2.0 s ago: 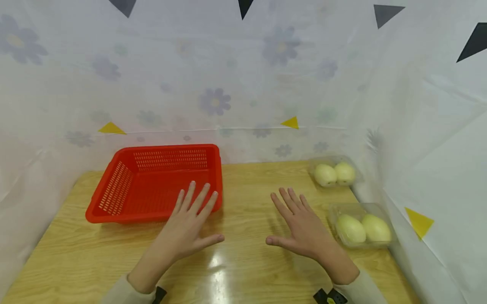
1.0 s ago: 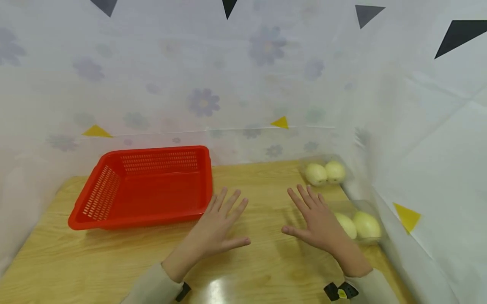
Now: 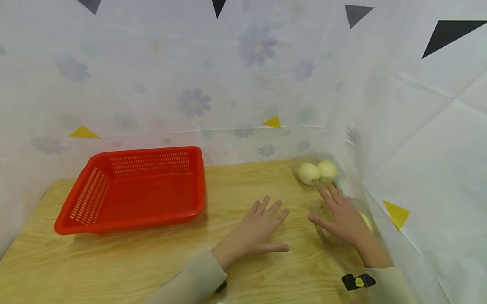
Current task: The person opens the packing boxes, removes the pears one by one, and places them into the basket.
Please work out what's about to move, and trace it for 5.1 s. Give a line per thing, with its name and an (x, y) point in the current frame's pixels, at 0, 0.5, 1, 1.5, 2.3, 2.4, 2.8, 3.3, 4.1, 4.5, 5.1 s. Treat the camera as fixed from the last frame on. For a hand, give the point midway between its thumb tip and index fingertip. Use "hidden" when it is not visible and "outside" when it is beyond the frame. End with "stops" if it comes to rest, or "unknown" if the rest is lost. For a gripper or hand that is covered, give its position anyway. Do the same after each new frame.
clear plastic clamshell box: (348, 220) (348, 220) (348, 220) (340, 219) (314, 216) (309, 216) (293, 214) (267, 213) (245, 214) (242, 213) (241, 212)
yellow pear: (334, 227) (334, 227) (334, 227) (332, 224) (307, 222) (304, 221) (289, 220) (263, 218) (240, 219) (236, 218) (234, 217)
yellow pear: (364, 223) hidden hidden hidden hidden hidden hidden hidden (260, 213) (255, 214) (253, 215)
left hand: (291, 229) (313, 229) (331, 229) (338, 230) (314, 225) (311, 225) (295, 223) (269, 221) (243, 222) (240, 219) (251, 217)
right hand: (317, 202) (332, 201) (339, 202) (347, 199) (323, 197) (319, 196) (304, 195) (279, 192) (257, 199) (251, 205) (251, 212)

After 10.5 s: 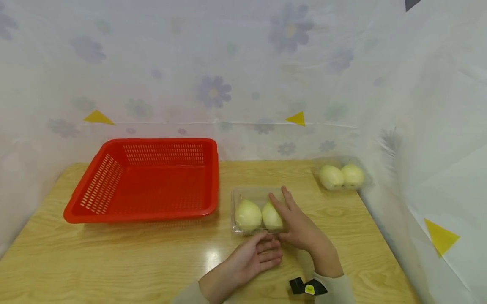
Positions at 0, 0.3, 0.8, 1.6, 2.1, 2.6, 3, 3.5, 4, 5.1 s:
right hand: (276, 214) (278, 216) (278, 216) (268, 213) (263, 210) (266, 212) (269, 210) (271, 208) (276, 205) (278, 201)

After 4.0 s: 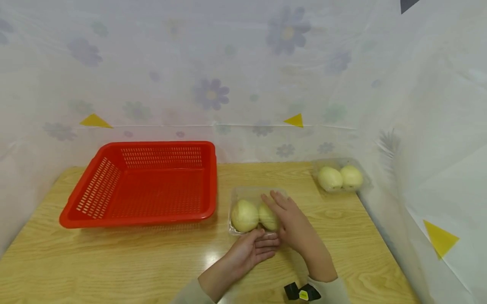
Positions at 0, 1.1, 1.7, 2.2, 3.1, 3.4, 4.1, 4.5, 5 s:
right hand: (276, 207) (277, 203) (283, 197) (289, 188) (289, 177) (288, 176) unknown

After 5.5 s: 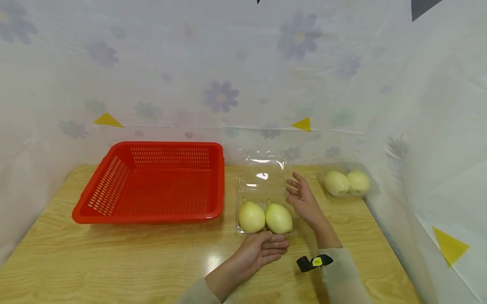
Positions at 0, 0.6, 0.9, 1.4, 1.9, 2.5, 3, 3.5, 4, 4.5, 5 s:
left hand: (282, 236) (282, 236) (282, 236) (282, 236) (281, 236) (281, 236) (281, 236) (278, 236) (281, 237) (267, 215) (265, 217)
right hand: (292, 184) (290, 185) (289, 186) (288, 188) (288, 190) (289, 189) (285, 209) (283, 212) stops

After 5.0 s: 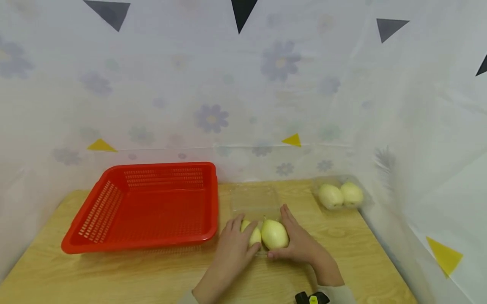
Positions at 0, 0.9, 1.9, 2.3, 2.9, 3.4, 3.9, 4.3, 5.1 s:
yellow pear: (250, 235) (248, 235) (250, 232) (249, 229) (249, 227) (246, 223) (239, 220) (230, 214) (215, 207)
left hand: (261, 233) (260, 236) (264, 237) (263, 236) (264, 233) (262, 230) (255, 226) (245, 219) (230, 211)

